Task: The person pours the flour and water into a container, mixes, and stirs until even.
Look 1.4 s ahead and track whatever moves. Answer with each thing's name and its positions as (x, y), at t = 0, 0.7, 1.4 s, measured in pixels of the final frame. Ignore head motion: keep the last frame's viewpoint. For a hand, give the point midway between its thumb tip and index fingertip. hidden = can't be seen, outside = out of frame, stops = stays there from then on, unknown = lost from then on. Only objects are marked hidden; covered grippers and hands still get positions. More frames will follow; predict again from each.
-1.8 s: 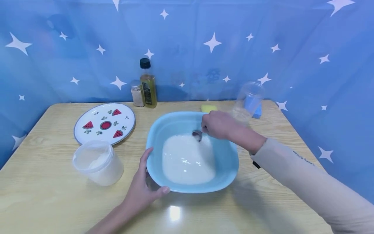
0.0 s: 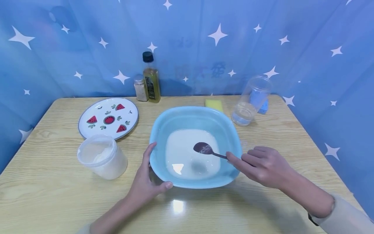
dark metal spoon: (215, 154) (242, 149) hidden
right hand: (238, 157) (263, 162) unknown

